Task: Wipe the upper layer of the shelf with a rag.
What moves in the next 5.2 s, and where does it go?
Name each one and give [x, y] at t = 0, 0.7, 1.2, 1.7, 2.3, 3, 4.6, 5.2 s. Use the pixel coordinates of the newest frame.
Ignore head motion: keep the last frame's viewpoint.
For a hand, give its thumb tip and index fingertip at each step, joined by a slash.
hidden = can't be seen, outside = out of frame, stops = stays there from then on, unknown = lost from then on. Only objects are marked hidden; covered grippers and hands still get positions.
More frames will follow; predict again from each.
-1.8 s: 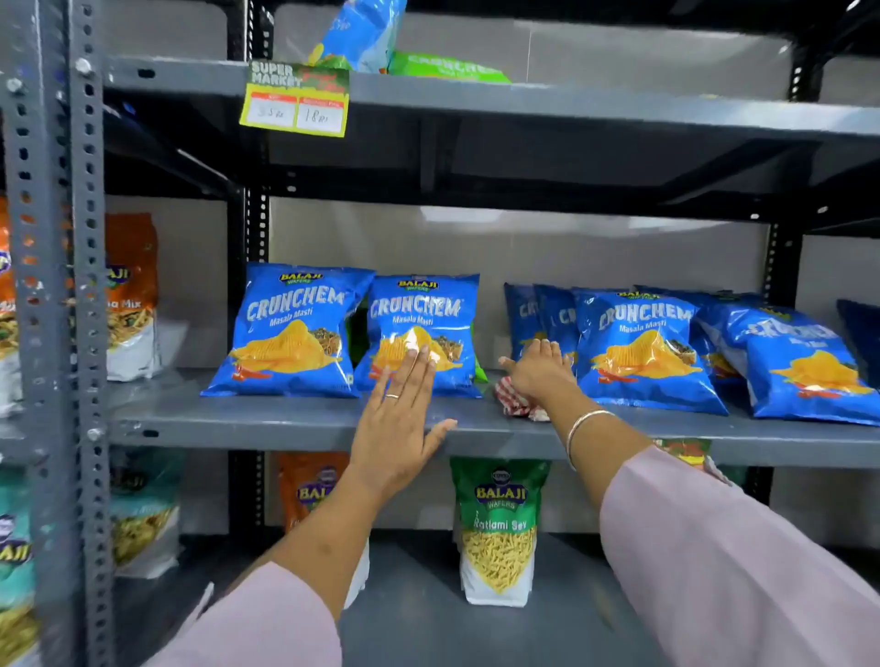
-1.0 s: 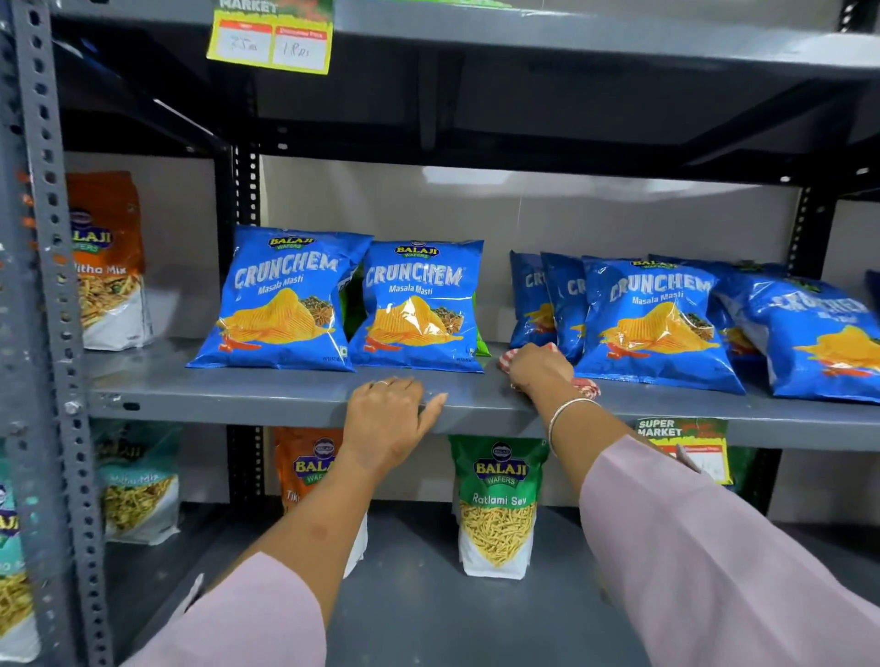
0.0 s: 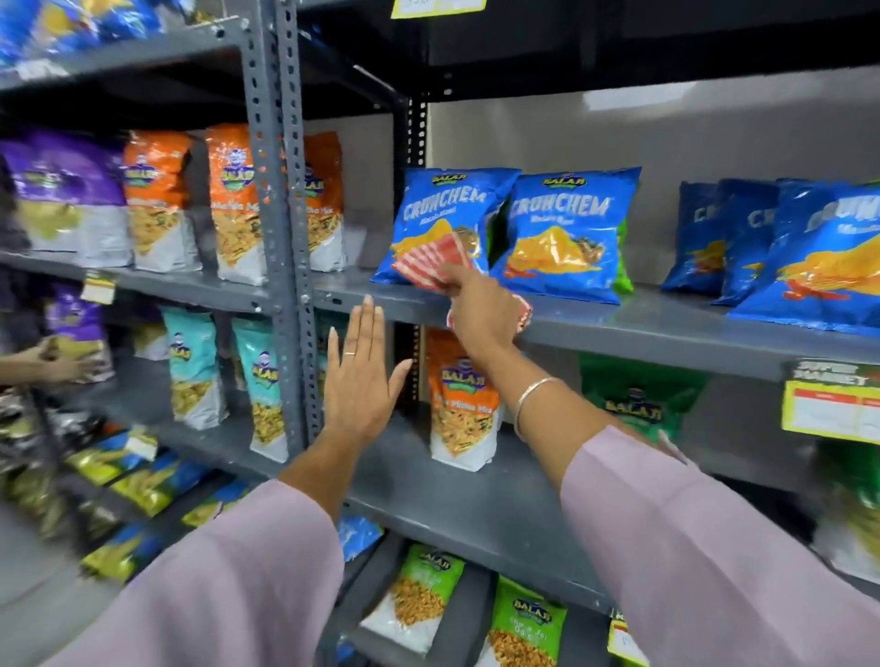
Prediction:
red and white striped rag: [447, 271] [394, 383] [389, 414] [407, 429] [364, 464] [383, 494] [394, 438] [342, 487]
left hand: [408, 352]/[372, 314] [324, 347]/[308, 308] [328, 344]/[298, 302] [318, 341]/[294, 306] [318, 340]/[296, 306] [321, 336]/[307, 305] [319, 340]/[313, 309] [320, 340]/[304, 304]
right hand: [460, 282]/[442, 263] [397, 402]/[401, 382] [378, 434]/[396, 432] [385, 435]/[420, 432] [373, 471]/[359, 457] [390, 490]/[383, 499] [378, 411]/[391, 401] [344, 480]/[335, 476]

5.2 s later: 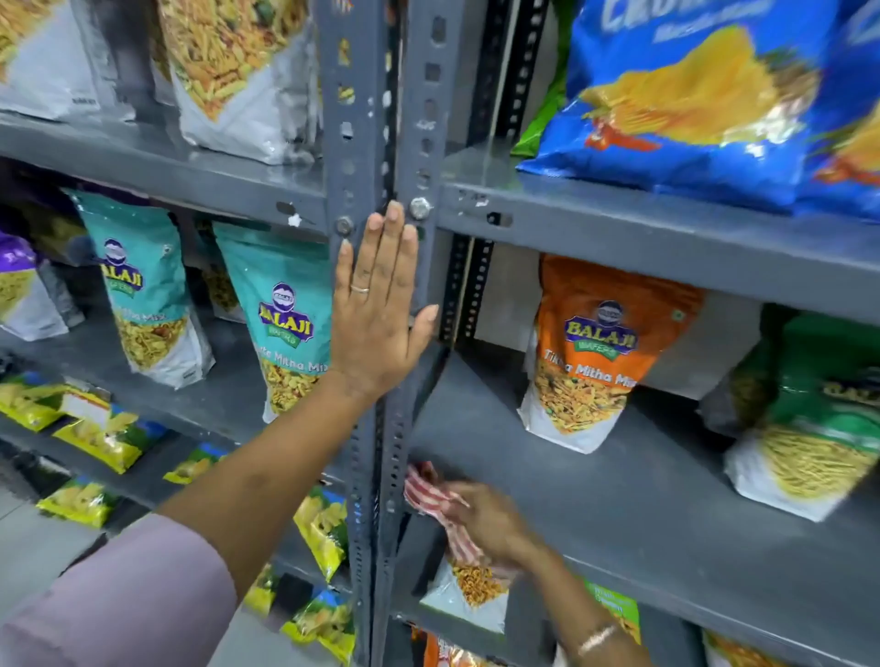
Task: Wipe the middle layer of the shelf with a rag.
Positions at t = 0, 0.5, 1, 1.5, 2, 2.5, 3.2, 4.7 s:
red and white striped rag: [443, 506] [464, 471] [601, 502] [700, 491] [652, 422] [649, 521] [712, 545] outside
left hand: [433, 291]/[408, 216] [432, 292]/[394, 223] [553, 488]/[537, 441] [571, 513]/[535, 498] [553, 524]/[536, 493] [550, 529]/[531, 498] [550, 526]/[529, 497] outside/[810, 600]
right hand: [446, 497]/[426, 485] [454, 478]/[455, 430] [587, 508]/[596, 465] [672, 501]/[707, 462] [639, 444]/[642, 395] [654, 530]/[627, 493] [698, 553]/[694, 490] outside

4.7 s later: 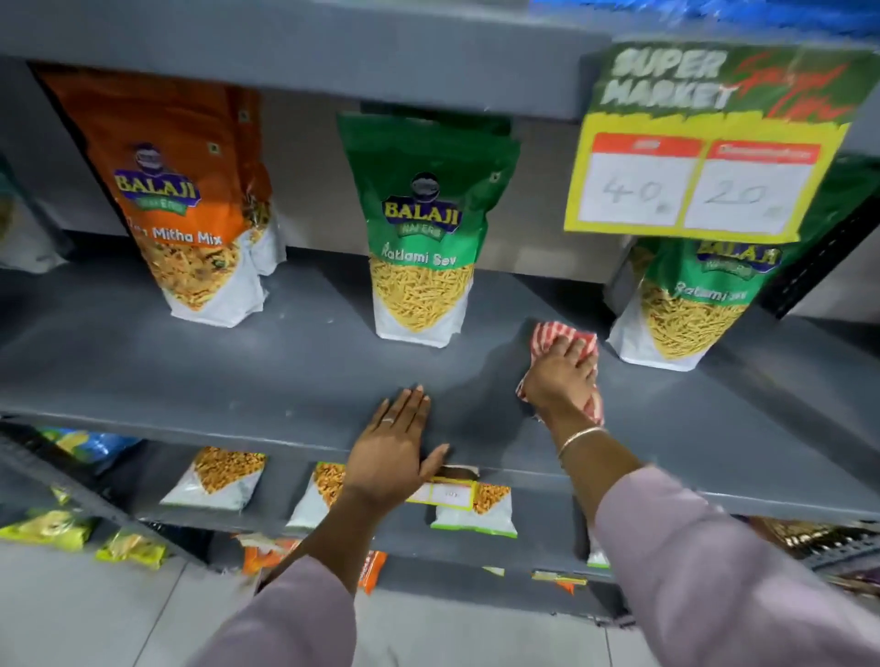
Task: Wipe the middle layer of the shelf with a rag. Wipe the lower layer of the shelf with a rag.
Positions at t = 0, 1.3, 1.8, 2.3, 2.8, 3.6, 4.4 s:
red and white striped rag: [562, 360] [549, 486] [518, 421] [509, 385] [561, 410] [848, 432] [765, 347]
left hand: [443, 434]/[415, 414] [435, 448]/[414, 422] [432, 443]/[410, 419] [443, 432]/[416, 428] [435, 439]/[408, 431] [720, 462]/[647, 452] [705, 476]/[652, 436]
right hand: [547, 365]/[575, 335] [545, 500]/[521, 486] [503, 420]/[506, 380] [497, 406]/[500, 349] [547, 412]/[557, 372] [815, 440]/[833, 408] [745, 355]/[735, 313]

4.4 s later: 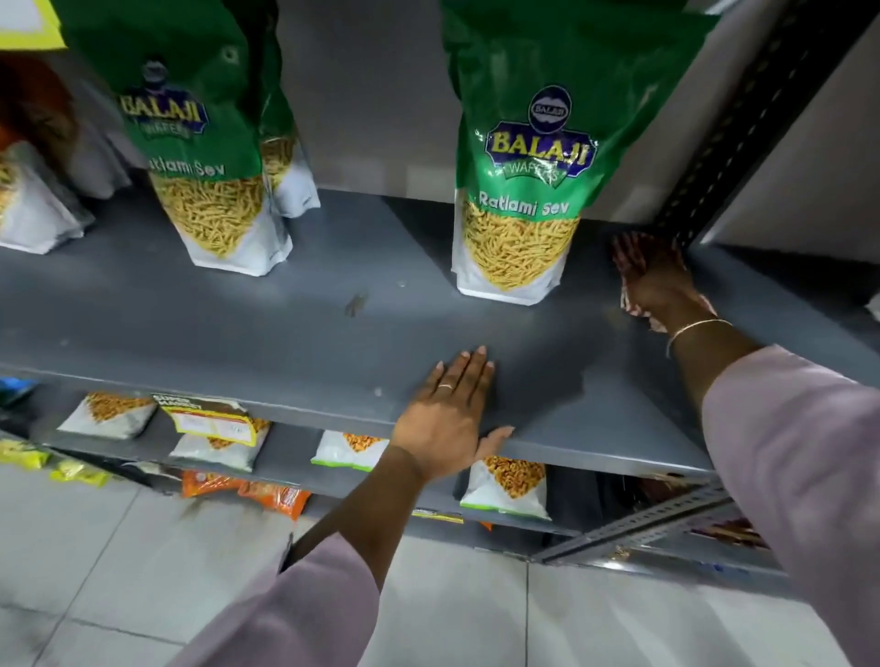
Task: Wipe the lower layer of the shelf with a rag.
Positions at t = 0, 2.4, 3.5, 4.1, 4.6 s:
red and white striped rag: [649, 279] [601, 256] [540, 400] [547, 404] [356, 384]
left hand: [502, 418]/[475, 375] [496, 415]/[476, 373] [507, 357]/[491, 365] [525, 395]/[527, 383] [339, 366]/[336, 331]
right hand: [626, 288]/[623, 238] [580, 240]/[589, 223] [550, 374]/[544, 357] [557, 391]/[577, 390] [405, 385]/[373, 364]

